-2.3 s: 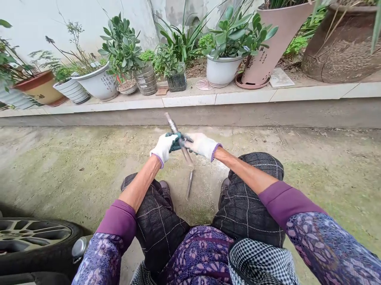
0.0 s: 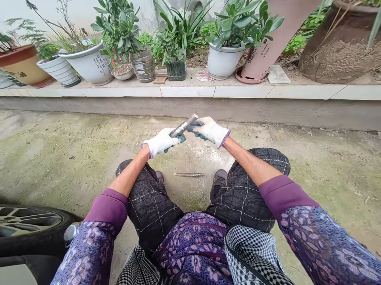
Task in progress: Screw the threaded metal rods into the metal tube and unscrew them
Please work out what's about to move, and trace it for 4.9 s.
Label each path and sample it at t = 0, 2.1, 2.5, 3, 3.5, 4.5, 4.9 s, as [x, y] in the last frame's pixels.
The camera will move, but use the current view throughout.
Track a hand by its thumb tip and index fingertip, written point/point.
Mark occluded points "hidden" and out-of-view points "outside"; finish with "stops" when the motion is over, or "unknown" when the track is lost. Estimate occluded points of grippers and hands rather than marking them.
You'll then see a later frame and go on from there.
long rod with silver wound band: [179, 131] [171, 130] [182, 140] [169, 118] [178, 119] [187, 124] [190, 118]
short thin rod with silver band: [189, 175] [186, 164] [182, 172] [181, 159] [179, 157] [177, 156] [181, 159]
left hand: [183, 142]/[181, 141] [174, 135]/[174, 135] [182, 146]/[182, 145] [178, 123]/[179, 118] [187, 122]/[187, 114] [184, 119]/[182, 119] [183, 115]/[181, 120]
right hand: [191, 129]/[190, 131] [187, 140]/[185, 142] [194, 129]/[191, 130] [191, 129]/[186, 125] [183, 131]/[181, 131] [193, 135]/[191, 130] [193, 124]/[192, 117]

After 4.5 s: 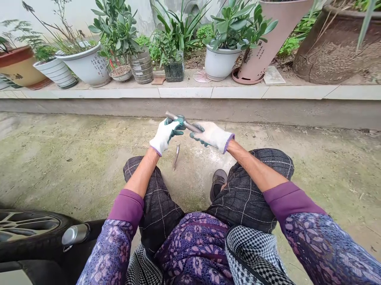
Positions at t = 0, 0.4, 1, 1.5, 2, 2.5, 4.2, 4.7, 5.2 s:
long rod with silver wound band: [186, 124] [189, 119] [189, 121] [192, 128] [192, 130] [193, 122] hidden [197, 132] [197, 147]
short thin rod with silver band: [176, 157] [180, 159] [183, 173] [181, 159] [180, 160] [183, 172] [176, 174] [181, 169] [172, 161]
left hand: [182, 119]/[181, 119] [182, 116]/[180, 121] [181, 123]/[180, 119] [176, 116]/[183, 119] [179, 119]/[180, 121] [183, 126]/[183, 125] [184, 148]/[186, 148] [185, 141]/[188, 141] [182, 148]/[184, 147]
right hand: [192, 135]/[190, 130] [191, 124]/[190, 118] [190, 125]/[189, 122] [189, 126]/[190, 132] [191, 129]/[185, 135] [195, 129]/[194, 125] unknown

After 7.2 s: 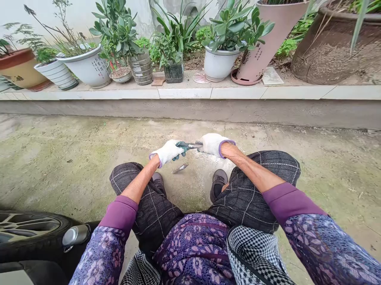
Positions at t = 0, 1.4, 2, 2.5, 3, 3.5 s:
long rod with silver wound band: hidden [199, 143] [193, 151] [197, 136] [195, 133] [197, 151]

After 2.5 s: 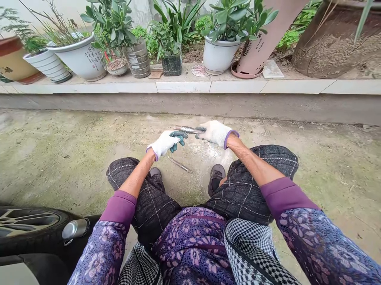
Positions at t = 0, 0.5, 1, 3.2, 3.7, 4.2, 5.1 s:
long rod with silver wound band: [195, 131] [193, 128] [195, 146] hidden [190, 142] [189, 139] [188, 134]
short thin rod with silver band: [181, 165] [181, 161] [184, 160] [186, 161] stops
left hand: [183, 139]/[185, 138] [183, 140]/[186, 139] [182, 146]/[183, 146] [181, 142]/[181, 142] [181, 143]/[183, 143] [182, 145]/[185, 144] [184, 136]/[185, 136]
right hand: [197, 138]/[197, 137] [192, 132]/[191, 133] [195, 143]/[196, 141] unknown

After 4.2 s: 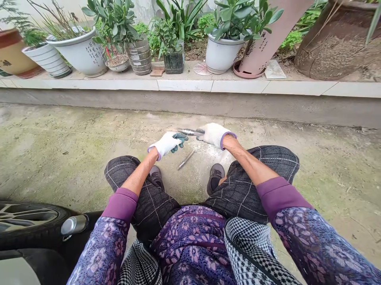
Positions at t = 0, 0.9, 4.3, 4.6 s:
short thin rod with silver band: [186, 160] [189, 160] [187, 169] [186, 170]
left hand: [183, 144]/[185, 142] [185, 134]/[186, 135] [177, 141]/[181, 139] [184, 135]/[188, 133]

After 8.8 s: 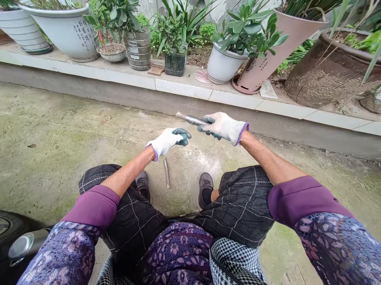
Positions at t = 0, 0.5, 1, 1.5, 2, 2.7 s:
long rod with silver wound band: [199, 123] [198, 145] [197, 126] [197, 150] [196, 130] [197, 141]
left hand: [185, 140]/[190, 138] [183, 142]/[187, 143] [184, 142]/[191, 139] [183, 147]/[186, 147] [183, 145]/[189, 143] [181, 147]/[186, 146]
right hand: [199, 130]/[200, 130] [204, 149]/[205, 149] [197, 136]/[197, 133] [202, 155]/[204, 154] [195, 137]/[194, 135] [201, 147]/[201, 146]

